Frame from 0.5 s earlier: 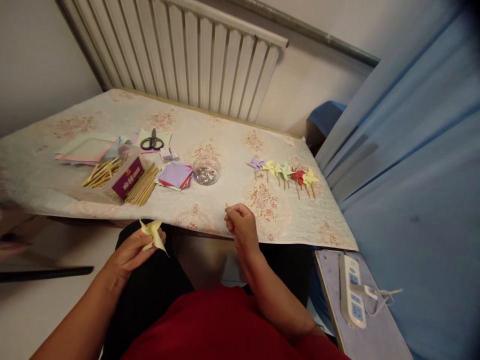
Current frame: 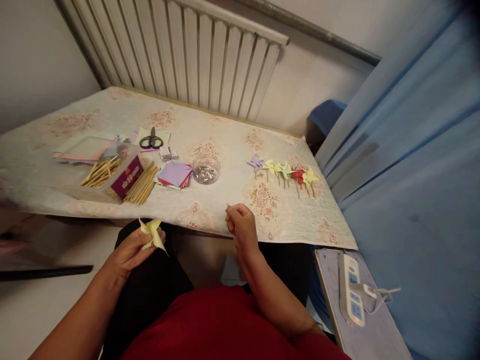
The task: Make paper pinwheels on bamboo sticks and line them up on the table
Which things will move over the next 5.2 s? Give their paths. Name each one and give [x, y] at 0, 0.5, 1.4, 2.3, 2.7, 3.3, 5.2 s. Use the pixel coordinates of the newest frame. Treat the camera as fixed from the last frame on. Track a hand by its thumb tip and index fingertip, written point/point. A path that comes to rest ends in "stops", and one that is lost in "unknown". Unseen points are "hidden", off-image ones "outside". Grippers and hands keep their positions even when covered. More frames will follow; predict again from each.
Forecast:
thin bamboo stick: [228, 211] [228, 212] [231, 224] [229, 215] [229, 229] [240, 195] [234, 210]
right hand: [228, 208]/[231, 215] [228, 209]/[227, 209] [228, 212]/[226, 207] [230, 210]/[227, 211] [231, 207]/[231, 203] [252, 182]/[257, 180] [249, 200]/[248, 193]

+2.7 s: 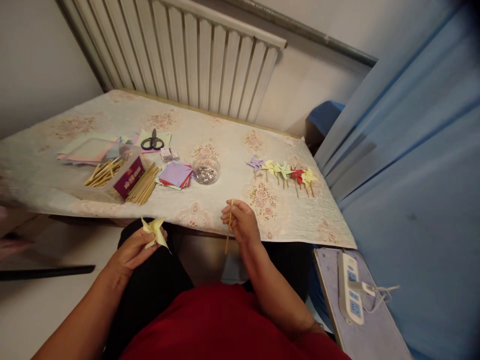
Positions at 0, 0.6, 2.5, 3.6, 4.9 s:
thin bamboo stick: [229, 227] [239, 194] [233, 209] [217, 199] [220, 200]
right hand: [230, 205]/[231, 202] [251, 181]/[255, 180] [248, 200]/[247, 193] [220, 204]/[219, 200] [221, 204]/[221, 202]

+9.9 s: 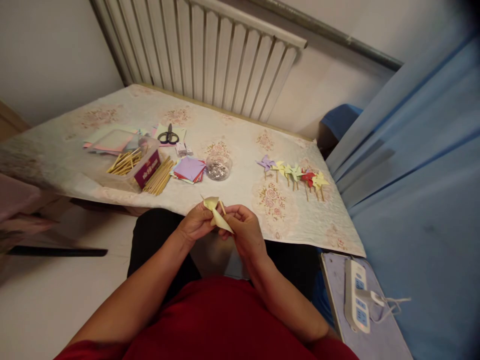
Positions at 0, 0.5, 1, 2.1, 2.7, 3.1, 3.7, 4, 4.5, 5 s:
pale yellow paper pinwheel: [215, 212] [212, 214] [210, 218] stops
thin bamboo stick: [223, 210] [220, 211] [216, 215] stops
left hand: [217, 215]/[216, 215] [215, 212]/[213, 214] [214, 213]/[205, 216] stops
right hand: [222, 214]/[223, 212] [220, 216]/[221, 216] [215, 218]/[218, 221] [213, 220]/[216, 223] [215, 219]/[216, 220] [214, 220]/[212, 215] [214, 222]/[211, 216] [213, 221]/[211, 217] stops

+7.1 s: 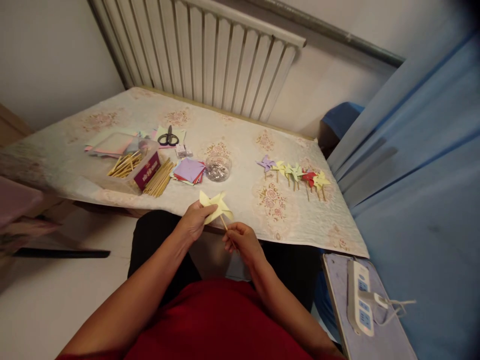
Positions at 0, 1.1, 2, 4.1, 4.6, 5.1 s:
pale yellow paper pinwheel: [216, 207] [242, 191] [260, 182] [261, 181] [262, 181] [268, 178]
thin bamboo stick: [224, 224] [248, 211] [270, 196] [268, 197] [268, 197] [272, 195]
left hand: [221, 207]/[220, 205] [212, 199]/[211, 203] [209, 193]/[206, 197] unknown
right hand: [226, 231]/[226, 230] [250, 220]/[249, 224] [276, 203]/[272, 205] stops

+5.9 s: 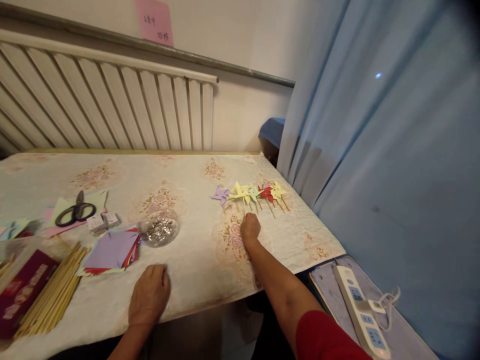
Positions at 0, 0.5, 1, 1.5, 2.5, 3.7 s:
right hand: [247, 216]/[246, 219] [247, 214]/[245, 215] [248, 214]/[246, 215] [249, 215]/[246, 215] [249, 223]/[247, 221] [264, 229]/[259, 227]

